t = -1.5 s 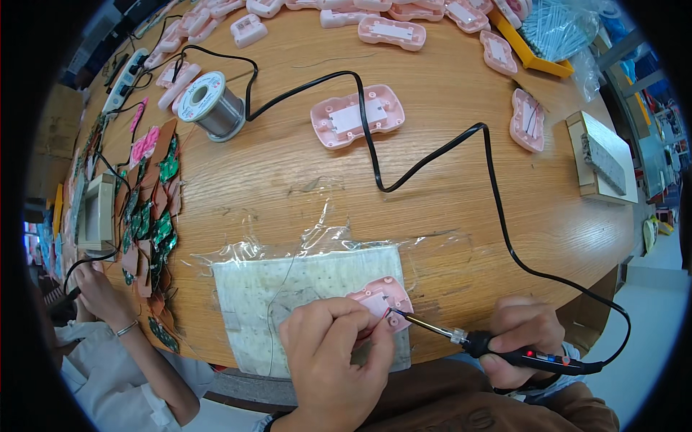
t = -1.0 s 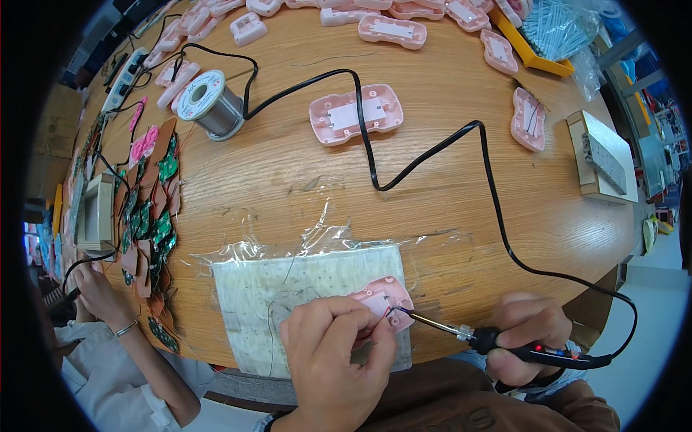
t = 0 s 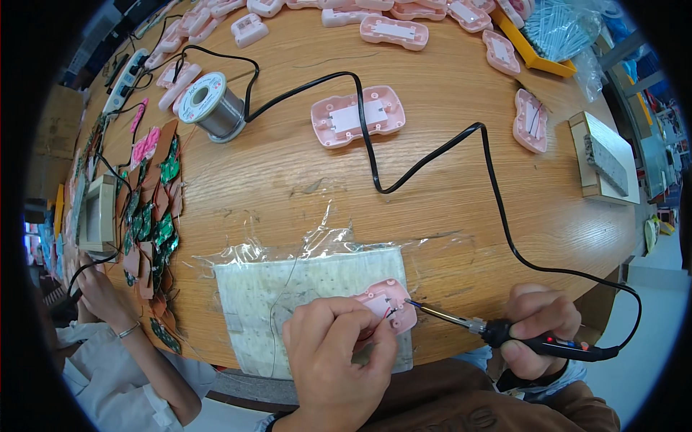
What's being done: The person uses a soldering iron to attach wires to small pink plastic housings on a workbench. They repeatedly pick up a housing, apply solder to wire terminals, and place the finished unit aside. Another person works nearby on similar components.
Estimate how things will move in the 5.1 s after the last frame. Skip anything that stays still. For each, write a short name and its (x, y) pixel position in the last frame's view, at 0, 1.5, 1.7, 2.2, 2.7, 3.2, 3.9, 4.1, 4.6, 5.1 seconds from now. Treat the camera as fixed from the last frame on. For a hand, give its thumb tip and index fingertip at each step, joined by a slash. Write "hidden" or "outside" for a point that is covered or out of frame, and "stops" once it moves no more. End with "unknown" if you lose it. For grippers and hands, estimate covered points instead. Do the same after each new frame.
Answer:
black soldering iron: (508, 335) (521, 329) (523, 333) (503, 340) (505, 328) (508, 324) (528, 318) stops
pink plastic housing: (383, 307) (378, 304) (371, 307) (438, 134) (510, 86) stops
pink plastic housing: (394, 32) (394, 32) (394, 32) (394, 32) (394, 32) (395, 48) (484, 181) (484, 169) (467, 67) (364, 327)
left hand: (378, 327)/(376, 327) (379, 320)/(375, 313) (363, 339)/(352, 309) (474, 190)/(477, 94) (398, 64)/(394, 41) (382, 50)/(376, 52) (326, 94)/(332, 82) (409, 110)/(400, 98) (455, 93)/(416, 68) (324, 308)/(307, 277)
right hand: (494, 350)/(520, 327) (508, 339)/(533, 321) (504, 340)/(529, 326) (484, 347)/(499, 337) (485, 333)/(504, 324) (483, 331)/(494, 321) (512, 320)/(531, 309) (510, 328)/(530, 318) (517, 327)/(538, 316) (516, 327)/(537, 315)

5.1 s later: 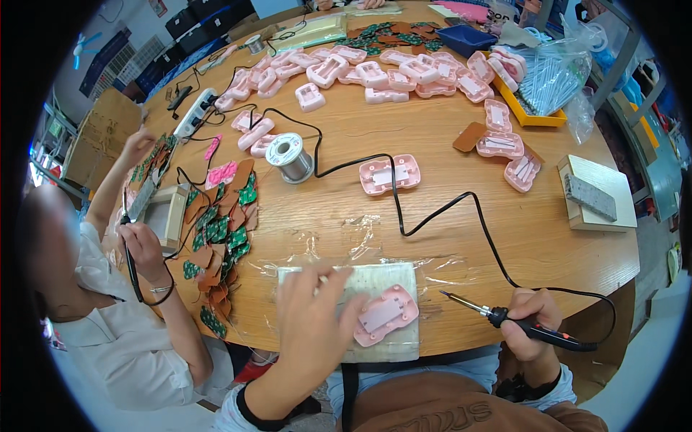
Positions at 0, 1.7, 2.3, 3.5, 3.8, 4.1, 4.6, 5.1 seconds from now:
black soldering iron: (510, 321) (474, 332) (481, 337) (517, 315) (512, 314) stops
green and brown circuit board with wires: hidden hidden hidden hidden (204, 243) (215, 240) (222, 232) (228, 207)
thin strand of solder wire: hidden (358, 297) (359, 298) (340, 308) stops
left hand: (358, 300)/(349, 275) (390, 323)/(381, 313) (396, 330)/(388, 323) (240, 272)/(226, 258) (213, 256)/(208, 247) (203, 246)/(199, 240) (226, 225)/(223, 223) (226, 219)/(220, 219)
right hand: (501, 325)/(516, 314) (461, 342)/(470, 330) (469, 347)/(483, 334) (510, 322)/(527, 309) (505, 321)/(522, 307) (504, 318)/(521, 303) (501, 313)/(517, 301) (503, 311)/(517, 299)

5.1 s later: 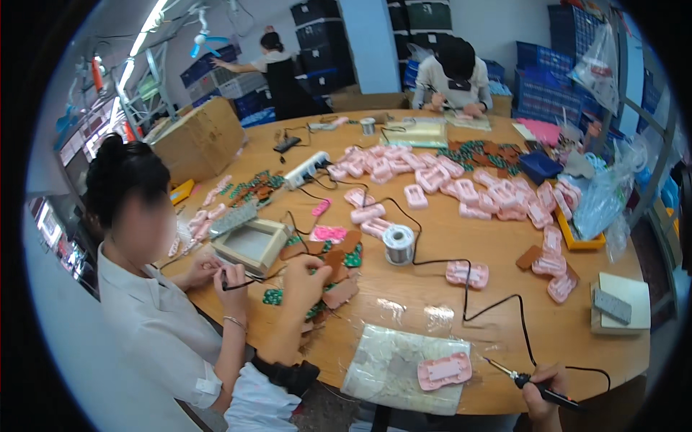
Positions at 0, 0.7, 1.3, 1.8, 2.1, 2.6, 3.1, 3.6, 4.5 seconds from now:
black soldering iron: (531, 386) (537, 342) (518, 357) (529, 364) (526, 383) (527, 384) (537, 370) (537, 360) (526, 304)
pink plastic housing: (444, 370) (444, 370) (444, 370) (444, 370) (444, 370) (452, 369) (461, 368) (471, 364) hidden
green and brown circuit board with wires: (333, 262) (433, 362) (453, 392) (439, 374) (432, 364) (423, 351) (430, 352) (428, 360) (455, 347)
left hand: (329, 271)/(322, 269) (419, 375)/(424, 374) (474, 398)/(474, 376) (434, 382)/(437, 376) (435, 381)/(434, 375) (450, 382)/(451, 373) (457, 378)/(453, 374) (468, 372)/(468, 356) (484, 376)/(483, 370)
right hand: (526, 385)/(539, 377) (500, 363)/(525, 336) (483, 381)/(500, 361) (517, 386)/(538, 352) (522, 394)/(537, 375) (522, 396)/(537, 379) (537, 375)/(546, 363) (538, 363)/(543, 353) (534, 303)/(534, 301)

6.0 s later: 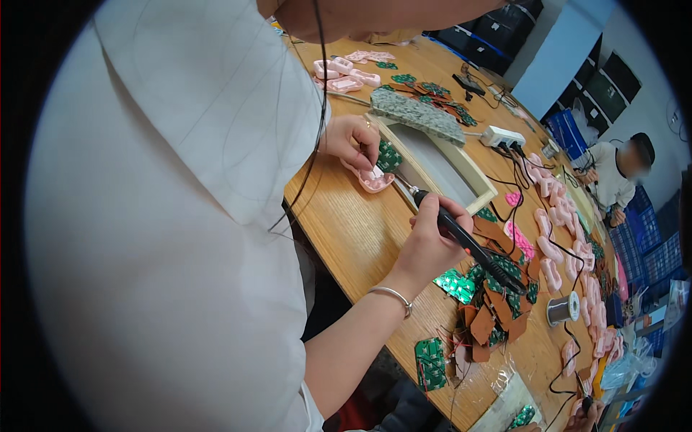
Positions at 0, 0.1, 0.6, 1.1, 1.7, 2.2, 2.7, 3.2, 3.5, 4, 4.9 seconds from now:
black soldering iron: (587, 404) (587, 403) (585, 404) (586, 403) (585, 403) (586, 404) (586, 404) (585, 405) (584, 405) (587, 405) outside
left hand: (424, 201)/(426, 206) (423, 201)/(424, 207) (417, 202)/(419, 207) (417, 201)/(419, 207) (417, 199)/(418, 206) (416, 197)/(415, 203) (426, 202)/(421, 206) (429, 208)/(425, 207) (428, 207)/(425, 205) (434, 215)/(432, 214) outside
right hand: (595, 404)/(594, 398) (594, 405)/(594, 398) (594, 404)/(592, 400) (594, 403)/(592, 401) (593, 403)/(591, 402) (595, 402)/(593, 401) (595, 403)/(593, 400) (594, 404)/(593, 401) (593, 404)/(592, 402) (594, 406)/(594, 403) outside/(592, 431)

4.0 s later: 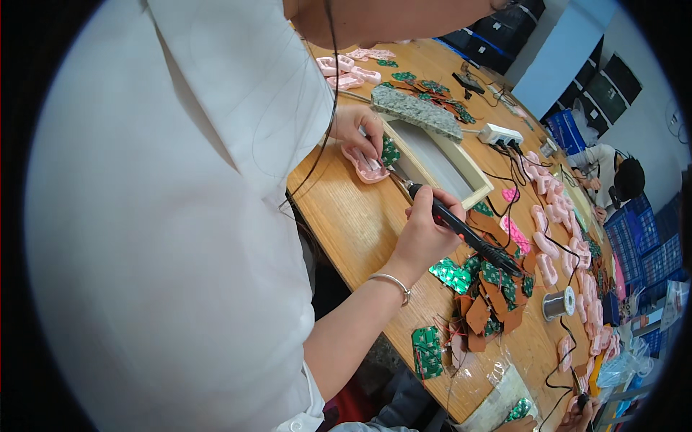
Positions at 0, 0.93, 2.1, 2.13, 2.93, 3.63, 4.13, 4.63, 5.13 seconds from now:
black soldering iron: (583, 401) (582, 429) (582, 414) (583, 414) (581, 413) (580, 414) outside outside outside
green and brown circuit board with wires: (519, 409) (510, 401) (517, 406) (517, 406) (515, 405) (515, 406) (505, 405) (520, 416) hidden
left hand: (432, 208)/(430, 207) outside/(515, 428) outside outside outside outside outside/(514, 430) outside/(523, 429) outside
right hand: (590, 402)/(590, 399) (587, 431)/(589, 428) (589, 418)/(588, 413) (589, 418)/(588, 413) (586, 418)/(586, 416) (584, 418)/(585, 415) outside outside outside

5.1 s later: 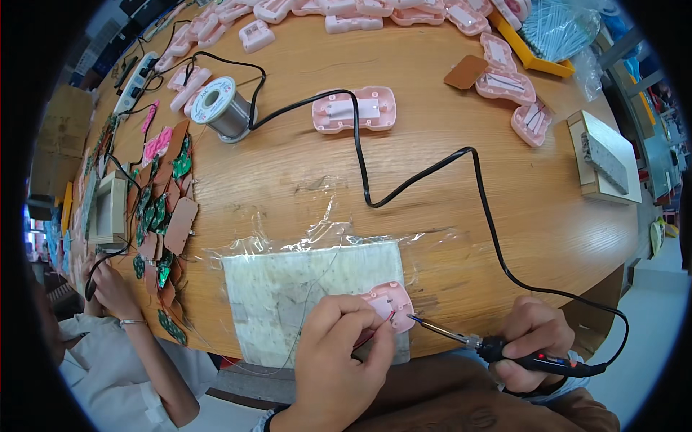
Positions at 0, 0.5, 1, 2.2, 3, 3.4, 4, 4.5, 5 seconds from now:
black soldering iron: (506, 352) (488, 351) (502, 341) (508, 320) (506, 340) (492, 346) (507, 336) (504, 334) (486, 340)
left hand: (383, 327)/(378, 324) (380, 327)/(375, 323) (382, 327)/(376, 322) (390, 313)/(380, 315) (383, 326)/(377, 326) (384, 324)/(379, 326) (382, 325)/(379, 324) (381, 322)/(379, 323) (381, 318)/(373, 321)
right hand: (488, 369)/(508, 350) (473, 366)/(486, 355) (486, 356)/(505, 341) (497, 339)/(516, 317) (494, 356)/(513, 338) (476, 361)/(492, 347) (488, 353)/(508, 335) (485, 351)/(505, 334) (473, 354)/(489, 341)

